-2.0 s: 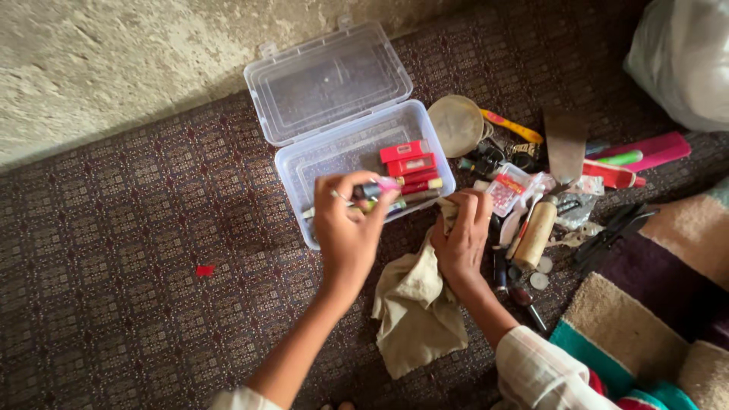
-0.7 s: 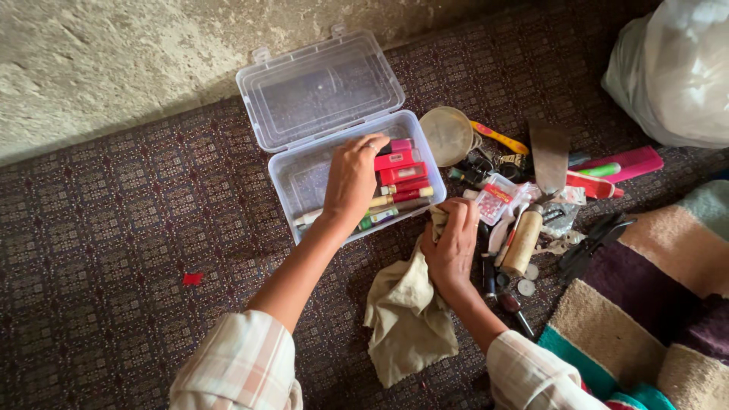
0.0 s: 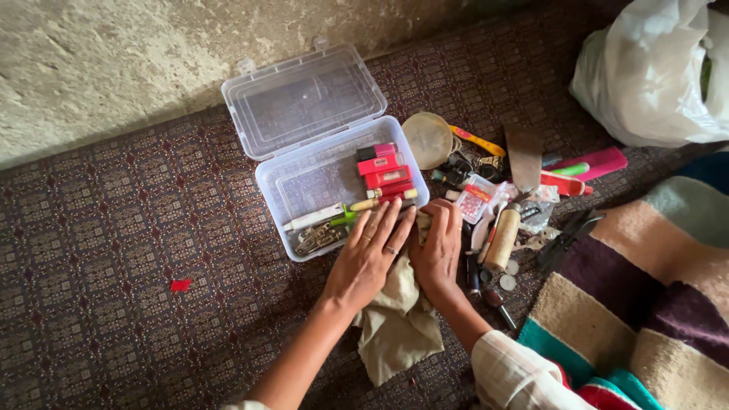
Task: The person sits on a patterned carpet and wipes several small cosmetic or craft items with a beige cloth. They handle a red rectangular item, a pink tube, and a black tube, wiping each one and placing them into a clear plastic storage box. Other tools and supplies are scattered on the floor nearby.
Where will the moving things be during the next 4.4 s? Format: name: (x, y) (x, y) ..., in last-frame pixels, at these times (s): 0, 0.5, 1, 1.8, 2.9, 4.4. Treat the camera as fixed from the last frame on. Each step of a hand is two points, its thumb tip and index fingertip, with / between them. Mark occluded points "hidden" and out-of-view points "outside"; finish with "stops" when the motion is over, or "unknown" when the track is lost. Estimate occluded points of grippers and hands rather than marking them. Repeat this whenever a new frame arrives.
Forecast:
beige cloth: (399, 313) (402, 305) (401, 324) (419, 288) (419, 288) (394, 272)
small clear case with red band: (475, 198) (511, 198) (546, 239) stops
crumpled white plastic wrapper: (503, 195) hidden hidden hidden (512, 197) (555, 202)
left hand: (390, 243)/(411, 207) (376, 236)/(406, 202) (419, 265)/(421, 237) (396, 271)/(407, 244) (405, 272)/(404, 250) (368, 250)/(358, 231)
right hand: (413, 222)/(427, 205) (461, 240)/(484, 214) (435, 227)/(448, 213) (492, 189)/(489, 181) (505, 196)/(519, 183) (561, 209)/(578, 199)

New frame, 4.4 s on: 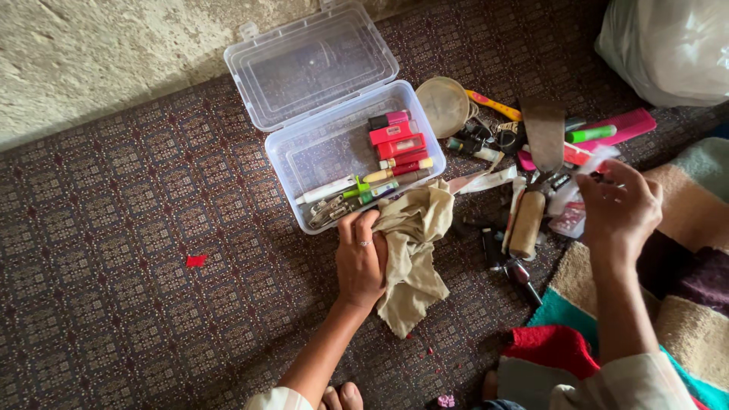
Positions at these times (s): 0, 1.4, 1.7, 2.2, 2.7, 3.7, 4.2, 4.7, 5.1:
beige cloth: (411, 253) (405, 280) (413, 277) (403, 274) (398, 274) (397, 283) (414, 261) (416, 262) (403, 264)
slim black tube: hidden hidden (444, 219) (437, 244) (401, 236) (400, 235) (443, 225) (439, 225) (436, 225)
left hand: (383, 230)/(373, 211) (386, 233)/(387, 237) (377, 250)/(378, 252) (367, 247)/(364, 242) (385, 262)/(377, 227) (382, 257)/(387, 249) (419, 234)/(410, 208) (415, 215)/(423, 216) (399, 214)/(412, 212)
right hand: (586, 183)/(605, 172) (432, 241)/(440, 225) (443, 230)/(455, 216) (454, 228)/(439, 230) (407, 251)/(403, 233) (408, 248)/(407, 233) (435, 234)/(445, 216) (435, 241)/(441, 230) (436, 233)/(444, 221)

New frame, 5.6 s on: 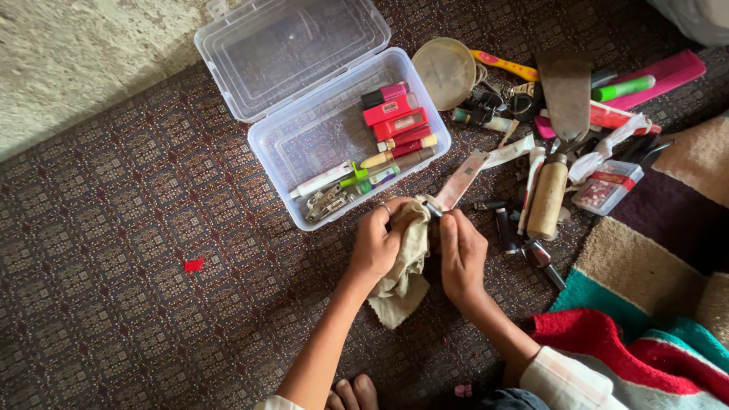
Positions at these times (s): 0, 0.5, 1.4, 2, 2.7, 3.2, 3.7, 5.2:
beige cloth: (404, 262) (410, 255) (409, 249) (423, 251) (416, 260) stops
left hand: (414, 216)/(420, 204) (419, 217)/(417, 199) (392, 213)/(398, 201) (422, 218)/(419, 193) (411, 224)/(409, 217) (414, 221)/(408, 212) (394, 223)/(382, 199) (410, 224)/(414, 215)
right hand: (447, 217)/(440, 230) (443, 220)/(434, 219) (452, 212)/(439, 211) (443, 220)/(439, 211) (435, 227)/(435, 215) (434, 228)/(434, 211) (437, 228)/(442, 209) (443, 223)/(437, 220)

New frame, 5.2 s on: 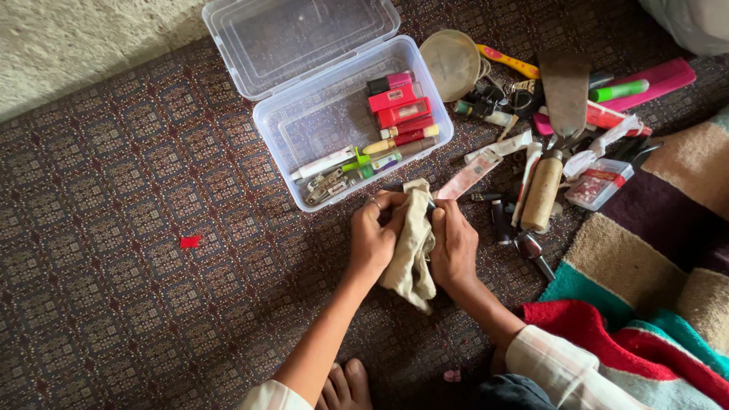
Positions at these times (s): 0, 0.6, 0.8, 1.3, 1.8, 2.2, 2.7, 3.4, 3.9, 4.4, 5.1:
slim black tube: (433, 205) hidden hidden hidden (434, 202) (450, 195) (431, 200) (429, 206) (430, 202) (431, 198) (432, 194)
left hand: (406, 211)/(411, 203) (411, 209)/(413, 187) (419, 199)/(410, 193) (399, 199)/(401, 188) (390, 203)/(393, 182) (395, 203)/(397, 187) (394, 200)/(396, 190) (396, 202)/(398, 196) (397, 206)/(401, 202) (391, 203)/(394, 191) (386, 207)/(394, 199)
right hand: (439, 210)/(433, 208) (427, 225)/(434, 204) (425, 222)/(429, 202) (420, 225)/(434, 199) (436, 212)/(449, 196) (449, 204)/(457, 188) (430, 208)/(436, 191) (428, 211)/(430, 197) (434, 201)/(440, 209) (428, 208)/(436, 186) (431, 209)/(440, 180)

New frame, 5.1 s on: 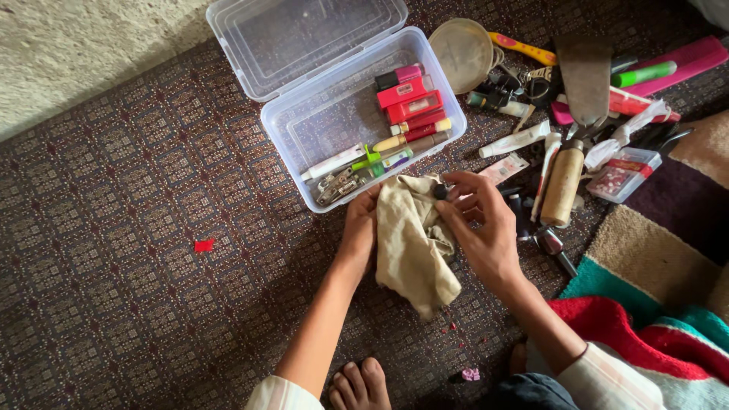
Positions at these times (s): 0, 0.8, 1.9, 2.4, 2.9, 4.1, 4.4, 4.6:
beige cloth: (413, 243) (427, 236) (417, 238) (410, 237) (410, 237) (409, 240) stops
slim black tube: (441, 191) (470, 183) (449, 190) (423, 205) (433, 213) (421, 202) (418, 198) (430, 202)
left hand: (394, 204)/(402, 196) (381, 186)/(407, 185) (406, 210)/(409, 191) (405, 214)/(403, 185) (402, 209)/(404, 198) (410, 211)/(406, 194) stops
right hand: (439, 207)/(448, 176) (469, 193)/(470, 178) (464, 197)/(469, 178) (432, 221)/(439, 206) (432, 225)/(439, 211) (437, 222)/(435, 219) (426, 237)/(452, 194) (422, 241)/(445, 181)

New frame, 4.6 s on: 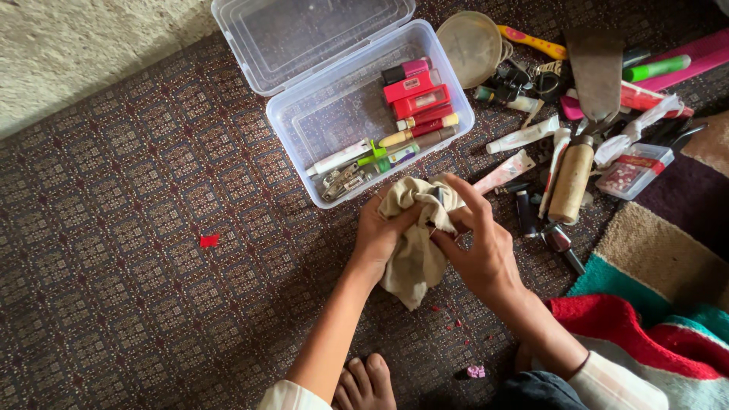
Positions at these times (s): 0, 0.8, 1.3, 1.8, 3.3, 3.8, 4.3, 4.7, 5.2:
beige cloth: (416, 239) (419, 241) (412, 242) (413, 242) (414, 244) (424, 249) (408, 256) stops
slim black tube: (440, 197) (442, 199) (443, 200) (434, 197) (438, 199) (452, 188) (419, 186) (334, 141) (323, 141)
left hand: (421, 206)/(421, 194) (436, 220)/(433, 196) (424, 212)/(424, 200) (425, 213)/(423, 201) (425, 214)/(424, 200) (429, 209)/(428, 196) (420, 189)/(416, 162) (336, 153)/(323, 140) (328, 150)/(314, 140)
right hand: (432, 237)/(456, 176) (446, 234)/(455, 181) (442, 232)/(452, 187) (441, 229)/(441, 175) (441, 228)/(449, 175) (446, 217)/(464, 164) (438, 214)/(425, 171) (456, 188)/(449, 169) (470, 182)/(459, 163)

